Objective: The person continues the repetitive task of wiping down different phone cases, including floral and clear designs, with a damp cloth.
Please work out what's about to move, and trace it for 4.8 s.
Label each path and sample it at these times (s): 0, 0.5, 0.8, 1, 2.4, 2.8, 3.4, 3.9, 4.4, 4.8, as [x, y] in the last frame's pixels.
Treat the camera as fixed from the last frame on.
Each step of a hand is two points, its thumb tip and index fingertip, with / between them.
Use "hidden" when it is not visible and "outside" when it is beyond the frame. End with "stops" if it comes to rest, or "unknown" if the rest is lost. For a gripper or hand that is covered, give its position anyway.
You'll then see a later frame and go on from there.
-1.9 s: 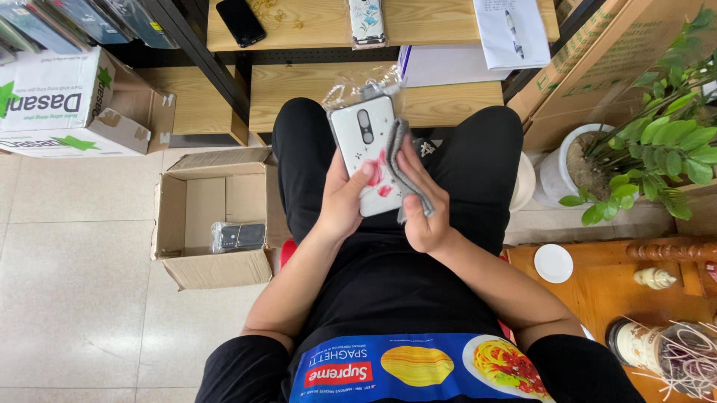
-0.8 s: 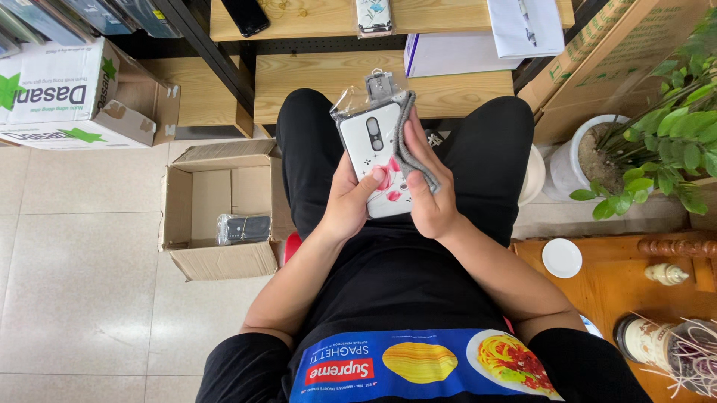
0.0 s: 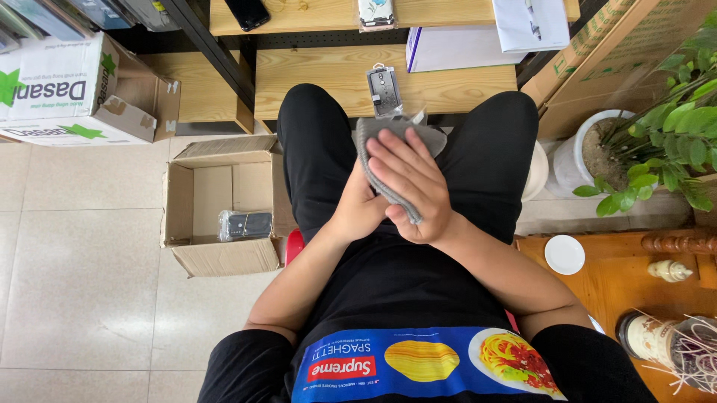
white phone case with pink flowers in a clear plastic sleeve: [382, 181] [385, 200] [381, 200] [380, 201] [395, 213] [391, 218] [386, 224] [384, 215] [386, 217] [395, 217]
gray cleaning cloth: [392, 159] [403, 156] [386, 167] [395, 156] [418, 163] [399, 157] [398, 159] [419, 171] [403, 166] [423, 140]
left hand: [399, 188]/[387, 136] [394, 189]/[376, 126] [400, 188]/[387, 129] [390, 188]/[375, 130] [394, 186]/[394, 159] [396, 178]/[396, 149] [386, 199]/[383, 166] [376, 197]/[376, 136] [374, 203]/[385, 145] [385, 199]/[398, 154]
right hand: [387, 223]/[368, 166] [400, 197]/[384, 149] [372, 220]/[355, 175] [390, 189]/[376, 149] [435, 181]/[408, 148] [392, 217]/[371, 165] [384, 222]/[359, 179] [435, 170]/[408, 147] [406, 203]/[392, 164] [456, 141]/[430, 117]

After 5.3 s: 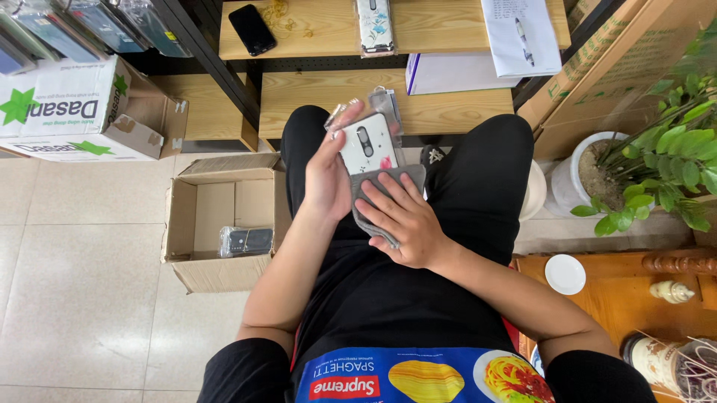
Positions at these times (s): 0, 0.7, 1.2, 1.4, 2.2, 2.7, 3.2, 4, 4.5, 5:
white phone case with pink flowers in a clear plastic sleeve: [373, 165] [399, 207] [353, 139] [370, 141] [384, 190] [362, 181] [383, 207] [372, 185] [398, 200] [378, 162]
gray cleaning cloth: [387, 199] [411, 149] [370, 199] [378, 186] [414, 131] [356, 241] [386, 171] [390, 200] [435, 149] [416, 177]
left hand: [343, 136]/[359, 105] [393, 191]/[403, 154] [316, 105]/[345, 95] [337, 111]/[378, 105] [372, 162]/[396, 154] [358, 140]/[377, 136] [370, 151]/[378, 160] [365, 151]/[366, 155] [391, 172]/[391, 173] [347, 153]/[365, 139]
right hand: [368, 248]/[356, 207] [421, 153]/[411, 118] [361, 249]/[347, 208] [363, 234]/[351, 188] [429, 138]/[413, 121] [366, 297]/[339, 263] [398, 204]/[380, 167] [407, 229]/[382, 196] [453, 141]/[429, 135] [437, 169]/[419, 170]

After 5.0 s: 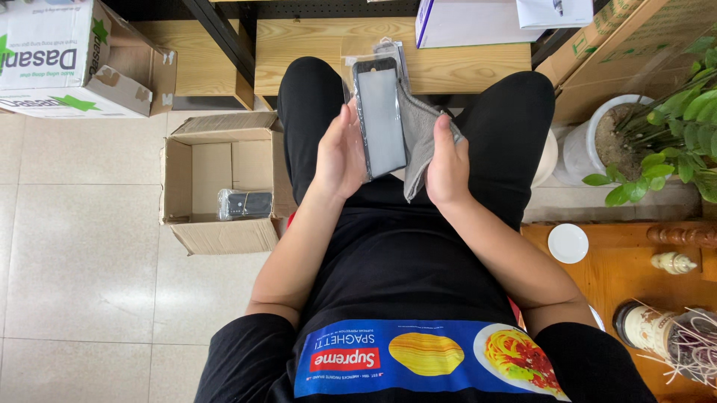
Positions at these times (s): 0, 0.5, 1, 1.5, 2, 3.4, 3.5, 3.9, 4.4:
white phone case with pink flowers in a clear plastic sleeve: [382, 119] [388, 102] [413, 172] [380, 110] [385, 94] [407, 46] [405, 45] [397, 41] [386, 3]
gray cleaning cloth: [422, 137] [387, 151] [410, 92] [437, 113] [388, 138] [394, 61] [404, 43] [443, 18] [397, 29]
left hand: [348, 108]/[368, 92] [351, 114]/[382, 102] [415, 171]/[414, 120] [366, 132]/[362, 90] [353, 119]/[371, 90] [376, 67]/[385, 32] [396, 68]/[396, 35] [387, 71]/[372, 13] [373, 26]/[367, 0]
right hand: [446, 129]/[426, 129] [364, 208]/[356, 158] [412, 115]/[410, 66] [453, 143]/[436, 88] [362, 184]/[361, 130] [392, 77]/[390, 37] [403, 51]/[400, 14] [472, 22]/[476, 17] [381, 66]/[379, 33]

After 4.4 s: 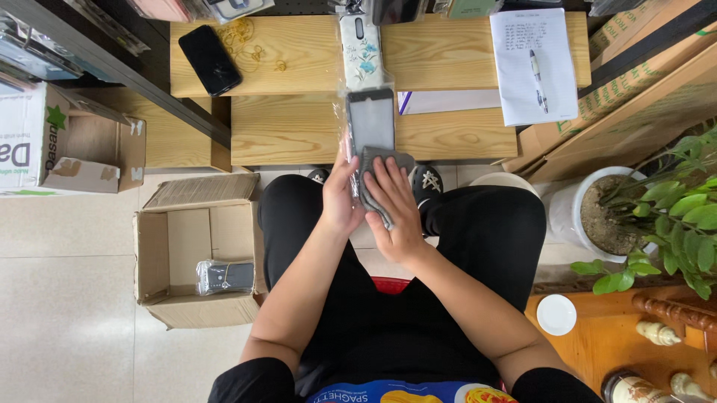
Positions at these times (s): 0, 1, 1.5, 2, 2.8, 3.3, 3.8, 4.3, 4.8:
white phone case with pink flowers in a clear plastic sleeve: [371, 137] [388, 179] [396, 199] [396, 202] [397, 206] [383, 222] [391, 218] [380, 253] [384, 216]
gray cleaning cloth: [384, 177] [388, 172] [421, 174] [406, 177] [426, 172] [392, 171] [413, 170] [384, 185] [404, 176]
left hand: [358, 163]/[350, 129] [383, 190]/[388, 172] [391, 201]/[406, 168] [400, 208]/[415, 196] [390, 205]/[403, 159] [391, 204]/[389, 155] [389, 216]/[395, 164] [388, 209]/[394, 180] [381, 211]/[378, 161]
right hand: [368, 215]/[365, 180] [380, 216]/[364, 179] [438, 174]/[422, 153] [385, 220]/[378, 178] [449, 172]/[433, 169] [388, 199]/[387, 168] [419, 167]/[407, 170] [375, 228]/[360, 197] [415, 172]/[403, 184]

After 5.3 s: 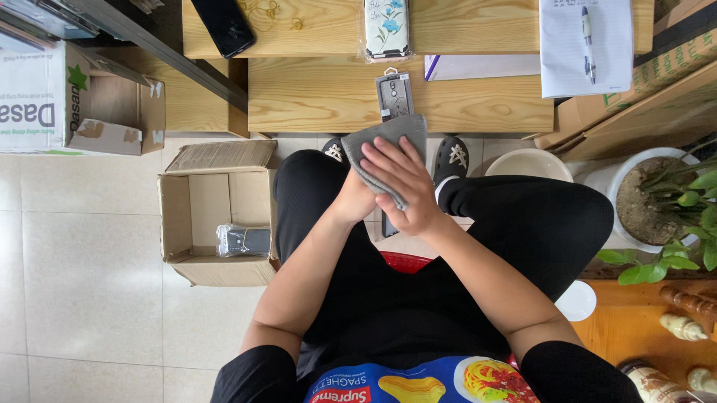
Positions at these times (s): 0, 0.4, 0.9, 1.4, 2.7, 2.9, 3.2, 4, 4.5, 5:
white phone case with pink flowers in a clear plastic sleeve: [389, 224] [401, 190] [393, 224] [418, 106] [411, 123] [407, 138] [413, 104] [398, 31] [392, 48] [351, 20]
gray cleaning cloth: [385, 151] [430, 144] [396, 152] [464, 59] [443, 40] [416, 45] [437, 43] [459, 44] [458, 42] [406, 106]
left hand: [400, 179]/[404, 147] [407, 181]/[413, 129] [408, 182]/[420, 151] [415, 87]/[420, 21] [424, 83]/[438, 44] [425, 92]/[440, 52] [414, 90]/[420, 34] [403, 54]/[398, 45] [404, 73]/[401, 62] [367, 40]/[362, 28]
right hand: [377, 204]/[360, 167] [442, 156]/[430, 127] [386, 198]/[374, 164] [492, 32]/[495, 52] [427, 89]/[419, 52] [405, 104]/[388, 65] [446, 69]/[432, 37] [463, 44]/[453, 28] [460, 56]/[466, 21] [436, 90]/[425, 92]

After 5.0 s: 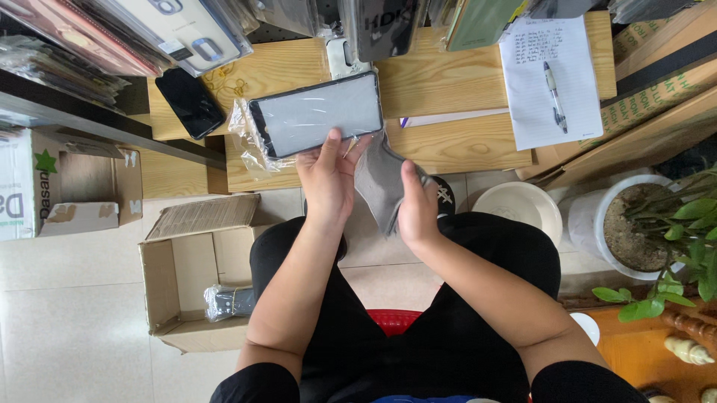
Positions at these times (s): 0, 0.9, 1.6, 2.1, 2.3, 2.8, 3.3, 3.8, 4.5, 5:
white phone case with pink flowers in a clear plastic sleeve: [318, 114] [382, 170] [364, 148] [353, 139] [384, 153] [332, 131] [380, 195] [358, 122] [285, 108] [365, 182]
gray cleaning cloth: [384, 181] [434, 138] [402, 165] [406, 151] [421, 122] [398, 167] [393, 123] [372, 152] [381, 182] [433, 149]
left hand: [336, 131]/[331, 119] [381, 157]/[381, 151] [359, 141]/[356, 136] [349, 132]/[346, 131] [381, 147]/[378, 142] [314, 114]/[305, 95] [344, 130]/[387, 113] [329, 123]/[357, 111] [222, 110]/[249, 86] [314, 122]/[360, 132]
right hand: [412, 166]/[402, 164] [451, 120]/[442, 121] [392, 165]/[395, 131] [421, 140]/[415, 122] [419, 135]/[418, 99] [405, 153]/[400, 137] [362, 177]/[359, 125] [351, 208]/[338, 170] [404, 154]/[388, 172] [411, 134]/[414, 145]

